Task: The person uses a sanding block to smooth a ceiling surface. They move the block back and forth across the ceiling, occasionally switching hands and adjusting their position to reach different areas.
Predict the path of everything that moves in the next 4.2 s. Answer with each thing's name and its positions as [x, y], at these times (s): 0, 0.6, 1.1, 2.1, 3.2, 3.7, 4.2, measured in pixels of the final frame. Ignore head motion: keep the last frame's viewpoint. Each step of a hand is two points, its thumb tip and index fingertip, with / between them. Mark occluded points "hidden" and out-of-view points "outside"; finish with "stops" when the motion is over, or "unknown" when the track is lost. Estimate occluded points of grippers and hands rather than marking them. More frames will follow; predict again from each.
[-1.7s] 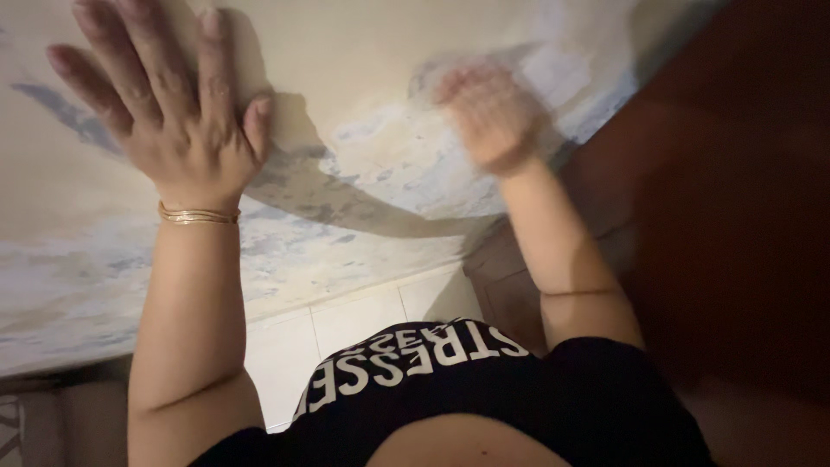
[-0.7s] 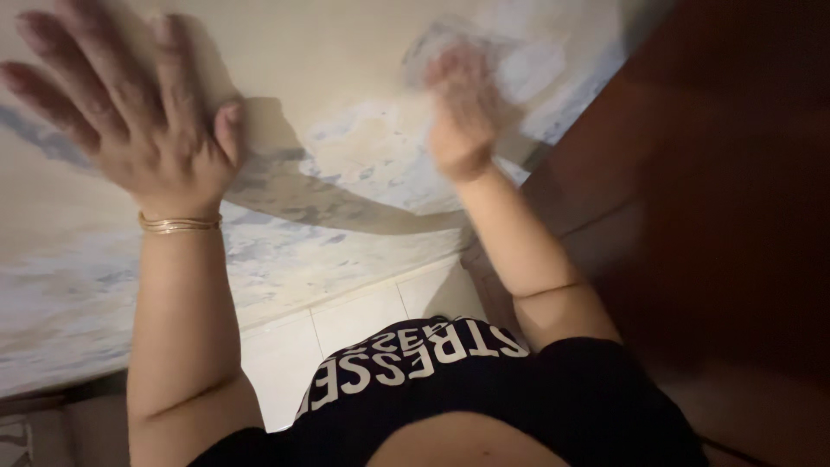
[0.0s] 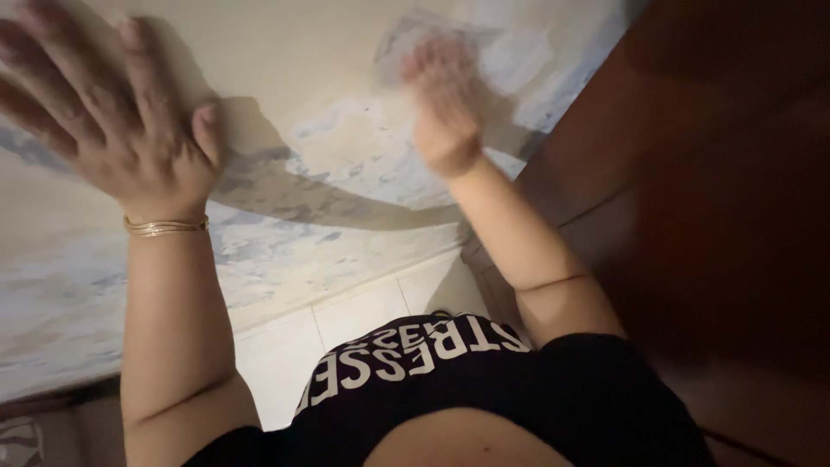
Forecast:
gray sandpaper piece: [432, 52] [485, 24] [510, 16] [445, 58] [452, 76] [340, 137] [480, 36]
right hand: [419, 97]/[405, 69] [478, 63]/[473, 27] [510, 41]/[493, 18] [431, 98]/[419, 65] [470, 77]/[449, 57] [345, 142]/[328, 129] [469, 74]/[466, 35]

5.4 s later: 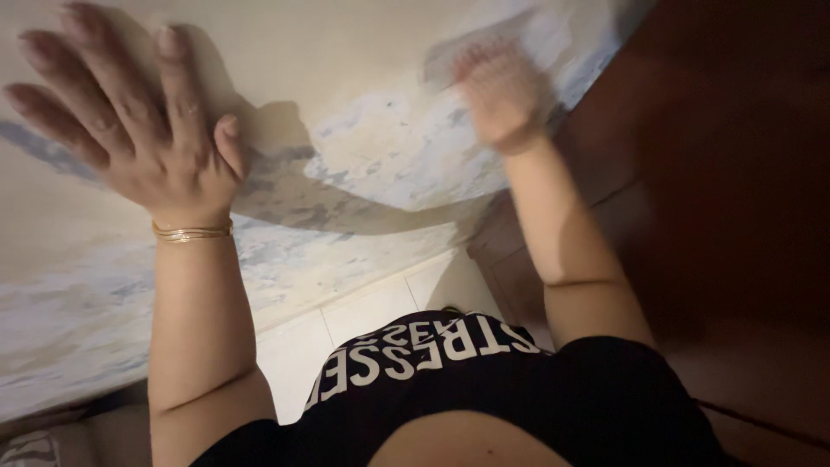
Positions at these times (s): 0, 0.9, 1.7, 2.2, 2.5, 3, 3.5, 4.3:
gray sandpaper piece: [476, 57] [541, 16] [490, 34] [444, 71] [496, 31] [515, 31] [384, 130] [409, 101]
right hand: [463, 81]/[456, 69] [539, 45]/[536, 5] [476, 69]/[468, 40] [443, 89]/[437, 75] [479, 75]/[463, 40] [517, 52]/[503, 27] [386, 142]/[377, 133] [415, 122]/[408, 109]

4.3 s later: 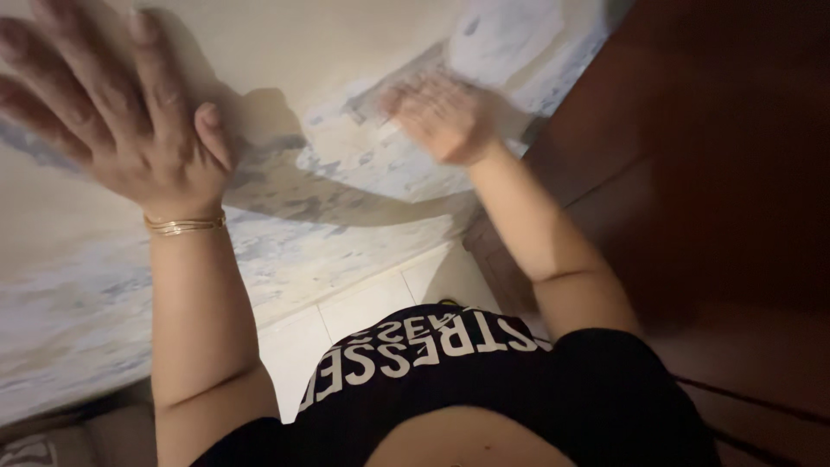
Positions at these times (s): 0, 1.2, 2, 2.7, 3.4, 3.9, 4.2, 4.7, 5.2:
gray sandpaper piece: [399, 88] [457, 18] hidden hidden outside outside [561, 20] outside [541, 60]
left hand: [202, 112]/[136, 14] [190, 112]/[126, 23] [186, 115]/[114, 26] [211, 106]/[132, 37] [220, 148]/[166, 103] [222, 146]/[167, 97] [223, 143]/[168, 95] [221, 150]/[168, 106] [217, 141]/[159, 99]
right hand: [406, 109]/[398, 96] [485, 54]/[481, 17] [503, 30]/outside [514, 36]/[521, 0] [527, 25]/outside [522, 44]/[545, 1] [534, 63]/[555, 15] [496, 37]/outside [515, 89]/[544, 45]

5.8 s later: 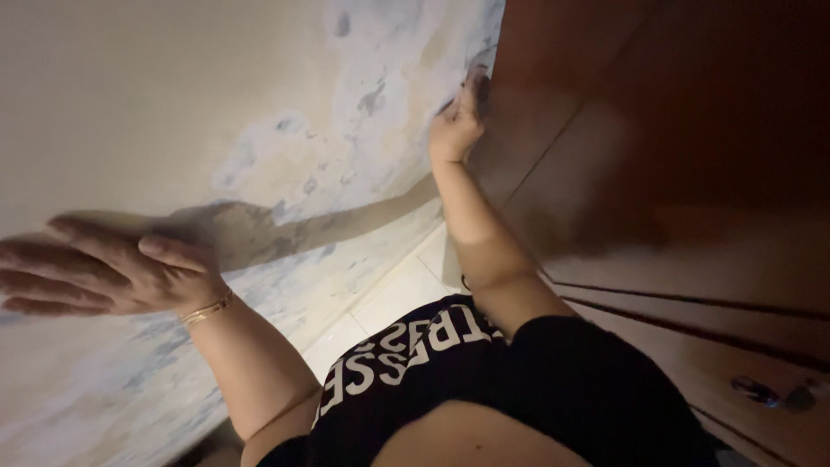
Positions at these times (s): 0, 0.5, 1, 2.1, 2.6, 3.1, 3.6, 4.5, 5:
gray sandpaper piece: [475, 86] [476, 92] [443, 85] [433, 101] [427, 92] [402, 55] [411, 54] [414, 57] [424, 60]
right hand: [460, 95]/[471, 62] [468, 97]/[474, 75] [436, 113]/[441, 84] [427, 120]/[438, 95] [424, 120]/[426, 89] [406, 90]/[400, 55] [408, 97]/[410, 63] [417, 91]/[412, 53] [417, 87]/[425, 56]

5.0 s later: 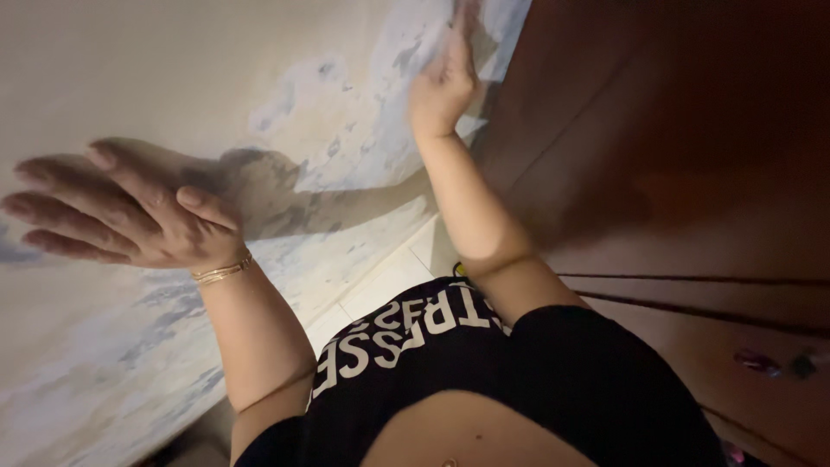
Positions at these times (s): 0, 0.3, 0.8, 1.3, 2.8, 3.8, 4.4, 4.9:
gray sandpaper piece: [460, 23] [476, 40] [458, 15] [472, 29] [440, 17] [476, 61] [478, 59] [460, 22]
right hand: [450, 53]/[463, 19] [465, 62]/[475, 28] [455, 35]/[464, 1] [459, 53]/[473, 19] [443, 55]/[445, 14] [467, 73]/[478, 46] [470, 67]/[482, 38] [458, 45]/[461, 7]

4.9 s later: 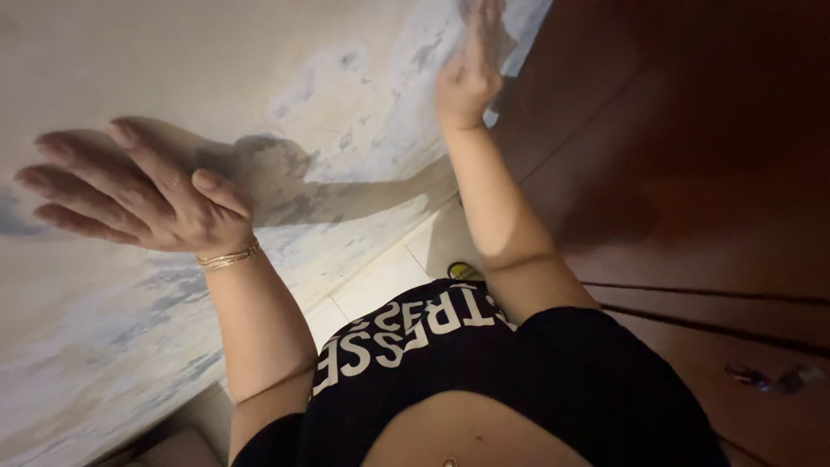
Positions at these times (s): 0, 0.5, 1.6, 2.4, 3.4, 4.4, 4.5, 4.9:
gray sandpaper piece: [480, 18] [484, 27] [458, 106] [456, 116] [430, 88] [450, 114] [450, 116] [449, 105]
left hand: [188, 173]/[105, 126] [188, 169]/[106, 125] [193, 175]/[114, 132] [193, 173]/[111, 128] [199, 178]/[121, 127] [207, 176]/[126, 121] [208, 174]/[127, 121] [234, 194]/[175, 151]
right hand: [476, 42]/[483, 3] [472, 63]/[483, 26] [450, 118]/[462, 97] [442, 126]/[459, 103] [425, 119]/[427, 94] [440, 134]/[448, 109] [436, 135]/[448, 108] [436, 133]/[441, 108]

